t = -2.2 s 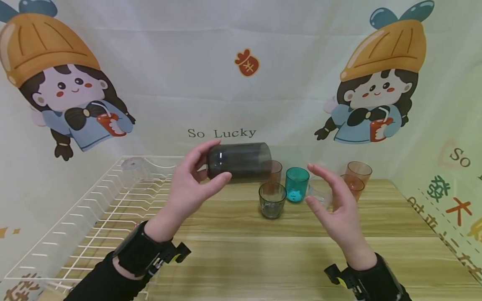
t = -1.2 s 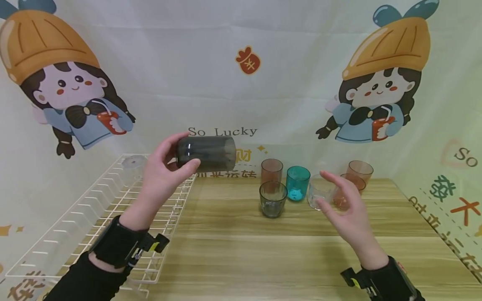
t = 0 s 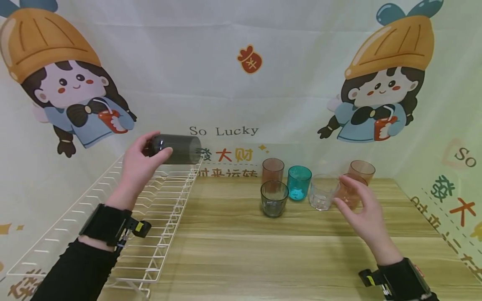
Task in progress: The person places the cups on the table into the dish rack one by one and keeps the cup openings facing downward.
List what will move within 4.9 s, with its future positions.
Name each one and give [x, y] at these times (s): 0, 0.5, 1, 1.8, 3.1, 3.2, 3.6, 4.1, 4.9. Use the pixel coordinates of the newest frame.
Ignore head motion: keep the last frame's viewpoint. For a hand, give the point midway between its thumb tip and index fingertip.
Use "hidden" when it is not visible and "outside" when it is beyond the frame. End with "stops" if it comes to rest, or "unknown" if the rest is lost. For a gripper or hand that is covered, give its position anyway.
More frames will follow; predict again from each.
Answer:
tall dark gray cup: [175, 149] [171, 153] [167, 156] [165, 161] [177, 169] [177, 169] [179, 169] [178, 170] [176, 173]
left hand: [165, 141] [162, 144] [159, 147] [160, 152] [176, 159] [176, 159] [178, 158] [179, 158] [177, 148]
right hand: [325, 186] [327, 187] [329, 188] [331, 187] [335, 176] [335, 176] [333, 174] [334, 171] [339, 171]

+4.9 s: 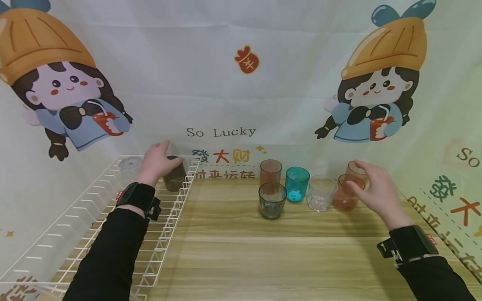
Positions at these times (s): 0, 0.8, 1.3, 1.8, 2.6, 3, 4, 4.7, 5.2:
translucent pink cup: [347, 192] [347, 192] [347, 192] [347, 192] [347, 192] [347, 192] [347, 192] [354, 189] [355, 185]
left hand: [174, 150] [181, 146] [188, 145] [199, 150] [215, 171] [222, 180] unknown
right hand: [337, 170] [334, 173] [334, 175] [334, 180] [331, 185] [329, 186] [337, 191] [343, 191] [347, 187]

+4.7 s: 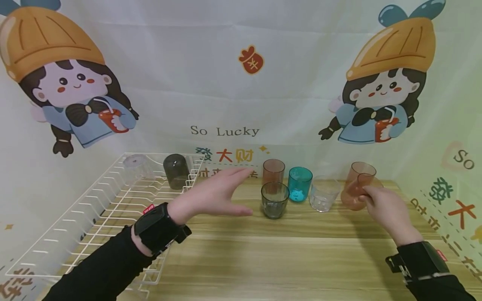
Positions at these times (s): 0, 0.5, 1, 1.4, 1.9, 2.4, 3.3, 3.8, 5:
translucent pink cup: [357, 191] [358, 187] [352, 179] [341, 174] [330, 170] [318, 165] [298, 166] [286, 169] [283, 174]
left hand: [247, 187] [253, 181] [256, 168] [255, 166] [252, 163] [254, 163] [255, 164] [262, 168] [262, 171]
right hand: [347, 193] [350, 189] [344, 185] [336, 180] [325, 177] [318, 173] [303, 174] [293, 178] [291, 180]

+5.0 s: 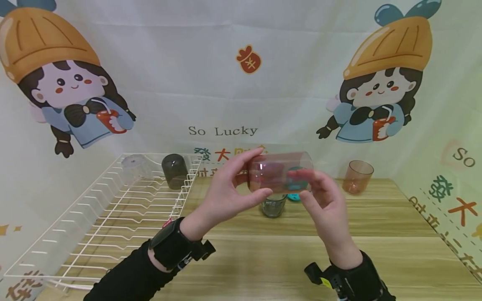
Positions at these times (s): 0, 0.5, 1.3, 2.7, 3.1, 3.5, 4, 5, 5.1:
translucent pink cup: [280, 173] [274, 171] [250, 162] [204, 155] [190, 156] [182, 156] [173, 158] [152, 167] [151, 169]
left hand: [259, 171] [253, 168] [230, 161] [190, 153] [177, 152] [171, 151] [165, 151] [149, 160] [148, 161]
right hand: [289, 179] [293, 180] [306, 183] [317, 187] [320, 187] [320, 188] [322, 188] [324, 193] [324, 193]

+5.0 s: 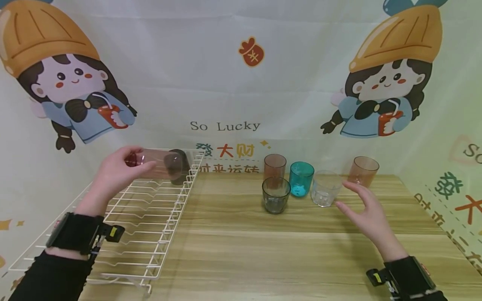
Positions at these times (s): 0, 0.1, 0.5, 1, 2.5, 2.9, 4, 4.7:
translucent pink cup: [154, 163] [152, 165] [145, 171] [140, 178] [124, 185] stops
left hand: [151, 156] [150, 157] [147, 166] [140, 174] [134, 181] [136, 181] [128, 170] [124, 158]
right hand: [327, 190] [328, 190] [330, 191] [332, 192] [346, 183] [348, 176] [348, 165] [350, 166]

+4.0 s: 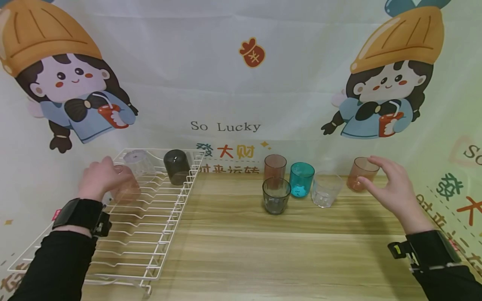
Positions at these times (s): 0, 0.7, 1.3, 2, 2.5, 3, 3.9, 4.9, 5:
left hand: [128, 170] [124, 158] [130, 155] [144, 153] [151, 158] [167, 163] [194, 174] [210, 189] [211, 189]

